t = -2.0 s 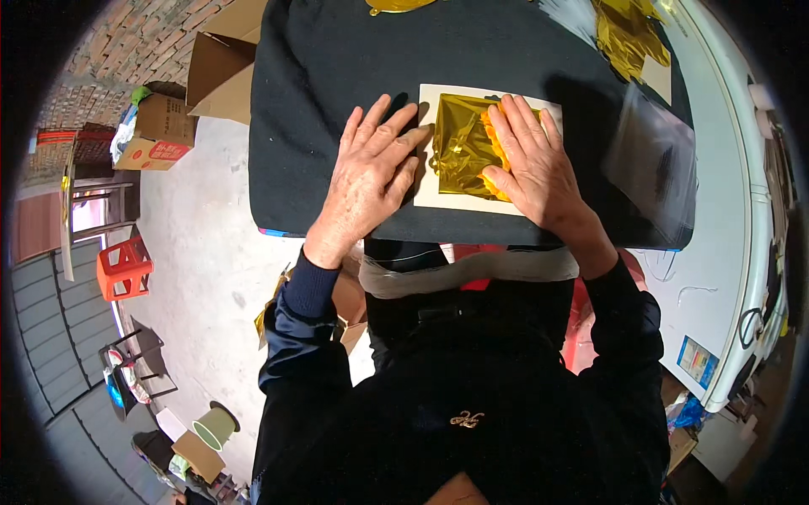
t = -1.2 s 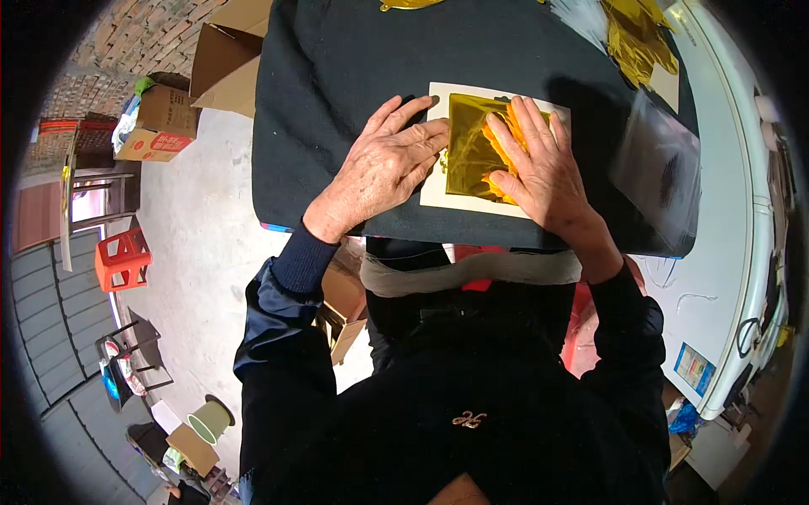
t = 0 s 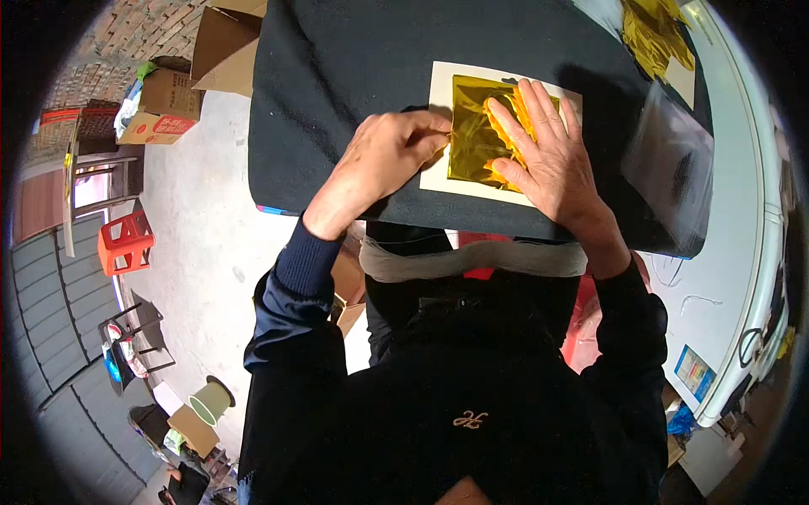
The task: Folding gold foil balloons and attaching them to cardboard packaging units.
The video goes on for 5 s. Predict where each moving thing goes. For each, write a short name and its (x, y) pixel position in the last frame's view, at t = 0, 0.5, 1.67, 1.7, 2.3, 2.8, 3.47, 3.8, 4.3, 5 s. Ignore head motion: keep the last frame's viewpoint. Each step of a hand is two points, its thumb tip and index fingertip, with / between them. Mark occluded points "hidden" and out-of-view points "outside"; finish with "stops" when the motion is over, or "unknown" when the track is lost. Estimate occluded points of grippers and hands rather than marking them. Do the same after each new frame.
left hand: (444, 138)/(444, 130) (433, 177)/(445, 153) (464, 150)/(458, 123) (463, 149)/(455, 119) (457, 145)/(458, 104) (457, 142)/(461, 114) (454, 131)/(437, 98) (448, 120)/(442, 97) (462, 86)/(454, 69) (443, 180)/(450, 140)
right hand: (501, 158)/(498, 102) (505, 159)/(500, 103) (498, 167)/(495, 103) (498, 167)/(495, 103) (500, 166)/(496, 103) (494, 171)/(480, 110) (492, 175)/(470, 130) (493, 173)/(467, 136) (488, 175)/(460, 142) (494, 175)/(462, 136)

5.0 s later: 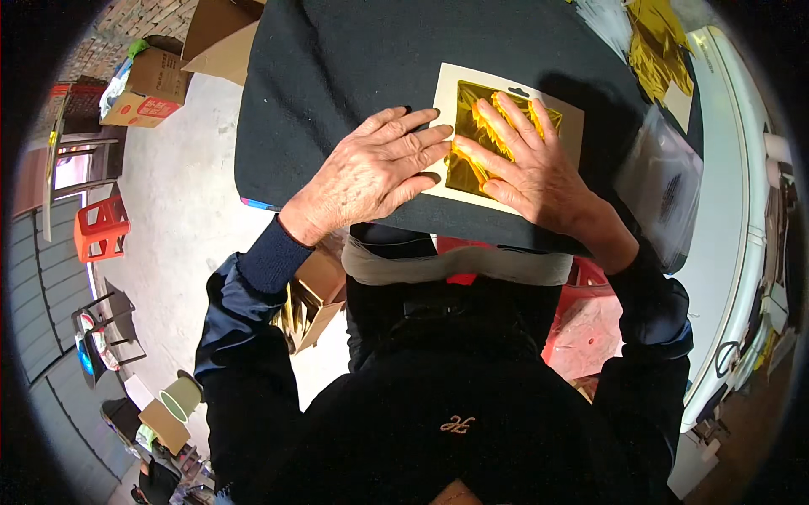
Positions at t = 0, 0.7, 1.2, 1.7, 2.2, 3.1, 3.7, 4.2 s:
left hand: (437, 184)/(447, 143) (444, 180)/(454, 153) (498, 158)/(504, 101) (501, 176)/(500, 97) (495, 165)/(494, 95) (495, 169)/(499, 106) (523, 164)/(552, 119) (515, 185)/(539, 126)
right hand: (487, 182)/(459, 140) (491, 195)/(460, 159) (490, 195)/(471, 156) (476, 197)/(464, 149) (473, 203)/(470, 167) (499, 170)/(540, 117) (501, 163)/(536, 113) (529, 187)/(557, 139)

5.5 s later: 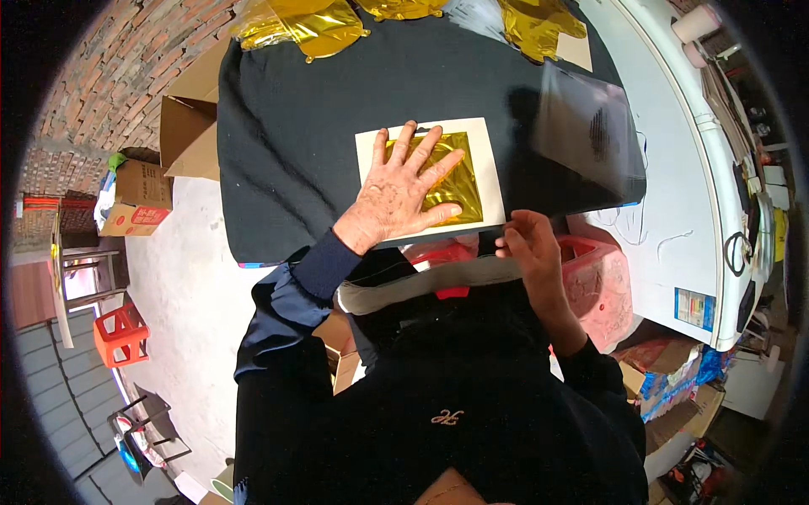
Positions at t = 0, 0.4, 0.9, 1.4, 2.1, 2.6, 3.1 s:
gold foil balloon: (434, 181) (437, 199) (434, 197) (432, 194) (432, 186) (422, 211) (417, 201)
cream cardboard backing card: (429, 178) (430, 198) (435, 199) (439, 195) (447, 186) (453, 192) (453, 192)
left hand: (458, 209)/(459, 152) (456, 210)/(461, 167) (451, 197)/(441, 151) (451, 196)/(434, 145) (408, 123)/(397, 86) (528, 142)/(544, 121) (531, 161)/(536, 149)
right hand: (503, 233)/(507, 214) (462, 252)/(453, 235) (439, 231)/(435, 203) (435, 228)/(433, 195) (449, 213)/(439, 179) (443, 223)/(433, 187) (431, 229)/(427, 196)

